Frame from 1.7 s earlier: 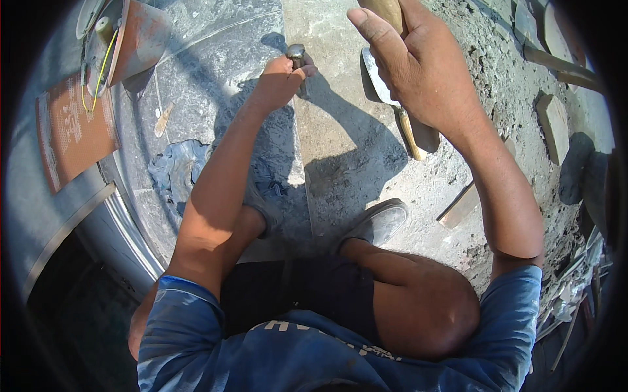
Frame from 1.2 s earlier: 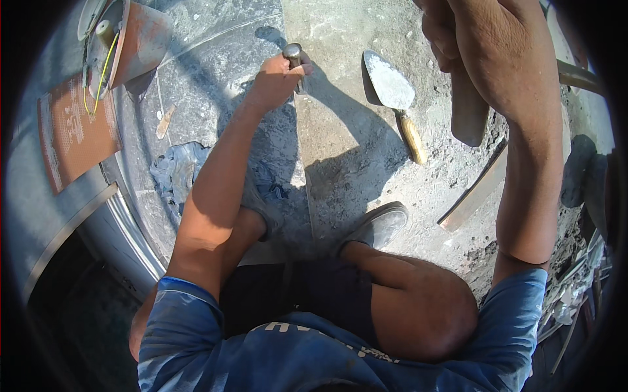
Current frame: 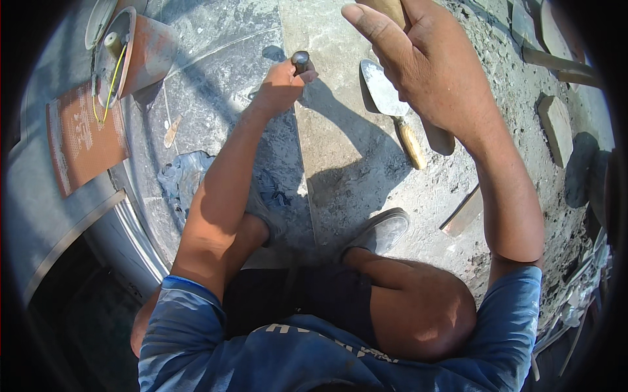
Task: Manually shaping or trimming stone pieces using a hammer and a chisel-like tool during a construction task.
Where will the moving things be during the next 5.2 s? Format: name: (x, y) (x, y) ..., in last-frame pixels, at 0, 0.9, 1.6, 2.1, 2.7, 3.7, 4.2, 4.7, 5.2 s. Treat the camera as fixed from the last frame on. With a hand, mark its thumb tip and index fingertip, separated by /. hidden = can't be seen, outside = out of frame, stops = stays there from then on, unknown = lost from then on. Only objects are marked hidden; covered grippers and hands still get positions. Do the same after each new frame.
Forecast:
ball-peen hammer with wooden handle: (391, 15) (337, 64) (420, 35) (482, 133) (493, 147) (422, 145) (474, 150) (454, 151) (424, 155)
steel chisel: (300, 73) (296, 77) (318, 81) (346, 106) (336, 98) (339, 99) stops
left hand: (314, 73)/(309, 76) (307, 72)/(307, 71) (335, 79)/(331, 78) (376, 98)/(360, 106) (367, 90)/(352, 99) (374, 94)/(363, 99) (375, 96)/(362, 103) (373, 96)/(361, 101) (379, 101)/(368, 104)
right hand: (356, 35)/(373, 33) (328, 77)/(349, 68) (403, 49)/(410, 64) (464, 129)/(458, 136) (473, 136)/(460, 145) (407, 142)/(410, 154) (464, 136)/(453, 152) (441, 143)/(435, 157) (407, 144)/(406, 160)

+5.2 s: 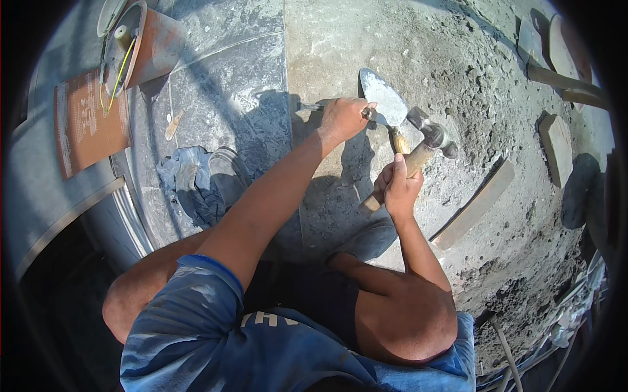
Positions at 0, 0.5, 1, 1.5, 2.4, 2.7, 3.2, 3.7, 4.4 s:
ball-peen hammer with wooden handle: (412, 165) (419, 160) (468, 164) (460, 166) (452, 171) (396, 168) (421, 168) (438, 165) (390, 172)
steel chisel: (336, 110) (335, 105) (337, 117) (335, 116) (331, 122) (329, 119) (323, 115) (323, 115) (331, 120)
left hand: (374, 109)/(362, 112) (372, 102)/(359, 105) (375, 114)/(362, 118) (369, 112)/(358, 118) (365, 115)/(355, 120) (365, 113)/(354, 118) (356, 113)/(345, 115) (359, 105)/(347, 111) (359, 121)/(358, 118)
right hand: (396, 153)/(395, 168) (406, 148)/(406, 163) (452, 153)/(449, 165) (446, 153)/(441, 170) (434, 162)/(428, 173) (380, 170)/(385, 179) (404, 164)/(404, 175) (417, 160)/(415, 169) (375, 175)/(378, 181)

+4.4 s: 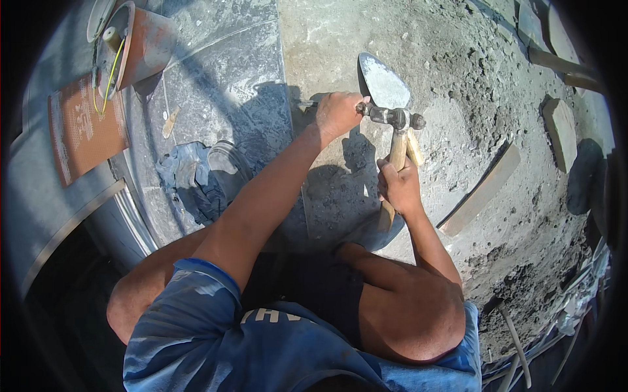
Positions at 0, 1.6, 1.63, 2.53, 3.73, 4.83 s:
ball-peen hammer with wooden handle: (396, 159) (401, 168) (400, 169) (407, 172) (465, 176) (405, 184)
steel chisel: (332, 106) (336, 117) (337, 117) (337, 124) (335, 128) (335, 131)
left hand: (361, 107)/(360, 103) (372, 119)/(373, 113) (373, 116)/(373, 111) (375, 119)/(368, 118) (362, 123)/(358, 120) (364, 134)/(360, 129)
right hand: (381, 162)/(384, 168) (433, 166)/(432, 172) (420, 168)/(420, 174) (397, 173)/(400, 179) (436, 173)/(436, 181) (393, 191)/(396, 195)

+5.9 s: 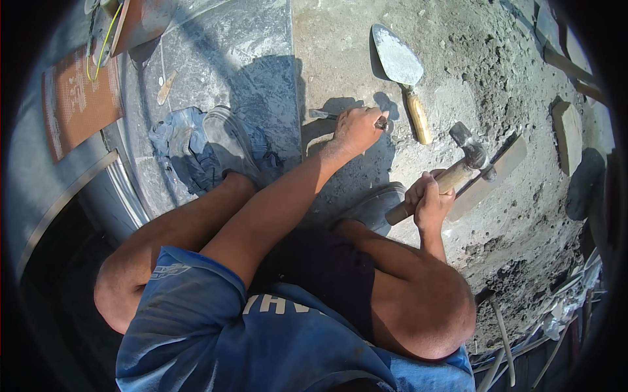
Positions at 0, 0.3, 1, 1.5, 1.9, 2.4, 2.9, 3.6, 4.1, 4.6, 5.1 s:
ball-peen hammer with wooden handle: (450, 178) (461, 184) (495, 149) (409, 104) (503, 127) (420, 104) (407, 104) (462, 124) (477, 112) (440, 98) (409, 95)
steel chisel: (347, 118) (343, 121) (350, 68) (344, 51) (345, 52) (341, 49) (336, 50) (344, 53) (346, 50) (348, 44) (342, 41)
left hand: (374, 124)/(378, 113) (372, 127)/(376, 117) (389, 73)/(388, 68) (381, 54)/(374, 50) (378, 51)/(376, 48) (379, 48)/(369, 50) (375, 45)/(362, 50) (381, 53)/(375, 53) (384, 48)/(376, 50) (386, 43)/(376, 45) (384, 41)/(371, 43)
right hand: (426, 174)/(425, 181) (432, 175)/(431, 182) (479, 138)/(478, 144) (403, 106)/(406, 115) (465, 101)/(464, 110) (420, 106)/(423, 114) (398, 106)/(401, 114) (442, 108)/(439, 118) (444, 98)/(444, 105) (431, 95)/(431, 102) (403, 97)/(405, 105)

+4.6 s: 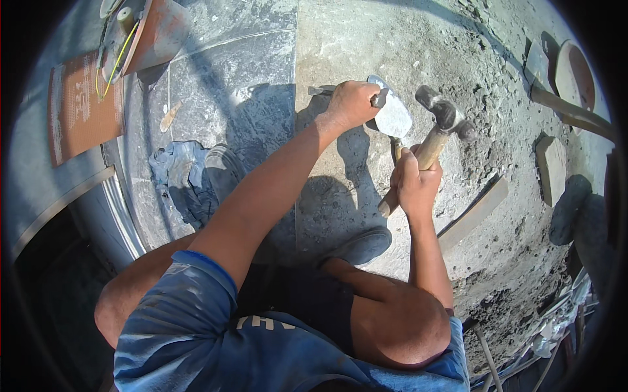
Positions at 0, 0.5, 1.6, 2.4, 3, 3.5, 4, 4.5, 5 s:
ball-peen hammer with wooden handle: (426, 155) (398, 151) (479, 151) (444, 144) (485, 175) (414, 148) (395, 138) (427, 129) (462, 132)
steel chisel: (346, 96) (341, 93) (335, 84) (335, 89) (343, 92) (341, 91) (337, 81) (335, 76) (335, 74)
left hand: (381, 96)/(372, 98) (379, 95)/(368, 97) (369, 80)/(358, 82) (368, 89)/(362, 88) (381, 87)/(369, 91) (379, 88)/(366, 94) (377, 76)/(362, 82) (375, 70)/(362, 75) (366, 71)/(353, 74)
right hand: (418, 152)/(417, 158) (392, 153)/(394, 160) (450, 138)/(447, 144) (423, 144)/(423, 149) (443, 150)/(441, 155) (411, 149)/(411, 156) (384, 142)/(388, 147) (409, 130)/(411, 137) (434, 127)/(433, 134)

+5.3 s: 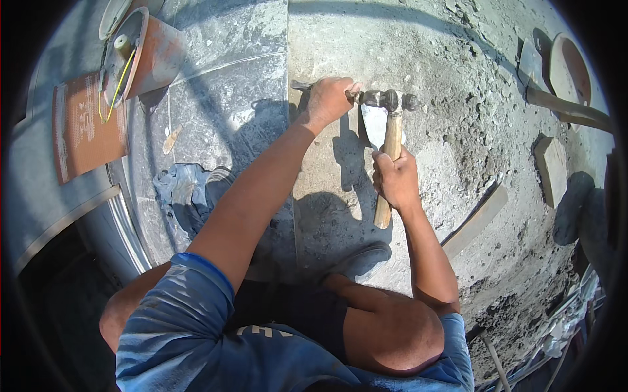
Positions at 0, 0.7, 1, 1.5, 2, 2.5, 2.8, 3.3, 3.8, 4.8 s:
ball-peen hammer with wooden handle: (391, 147) (459, 144) (482, 135) (490, 133) (434, 113) (390, 112) (494, 127) (419, 109) (394, 117) (450, 118)
steel chisel: (325, 91) (333, 79) (331, 78) (337, 72) (338, 70) (325, 70) (332, 67) (333, 65) (328, 68) (326, 75)
left hand: (362, 85)/(347, 90) (367, 72)/(353, 77) (364, 71)/(351, 76) (373, 67)/(363, 68) (371, 67)/(363, 68) (366, 62)/(356, 65) (372, 58)/(359, 65) (373, 57)/(359, 63) (369, 62)/(356, 68) (365, 75)/(355, 76)
right hand: (383, 152)/(387, 157) (427, 131)/(427, 139) (442, 121)/(442, 129) (450, 115)/(450, 122) (420, 110)/(421, 116) (381, 120)/(386, 124) (466, 103)/(462, 112) (418, 107)/(419, 114) (381, 124)/(384, 128) (429, 117)/(430, 124)

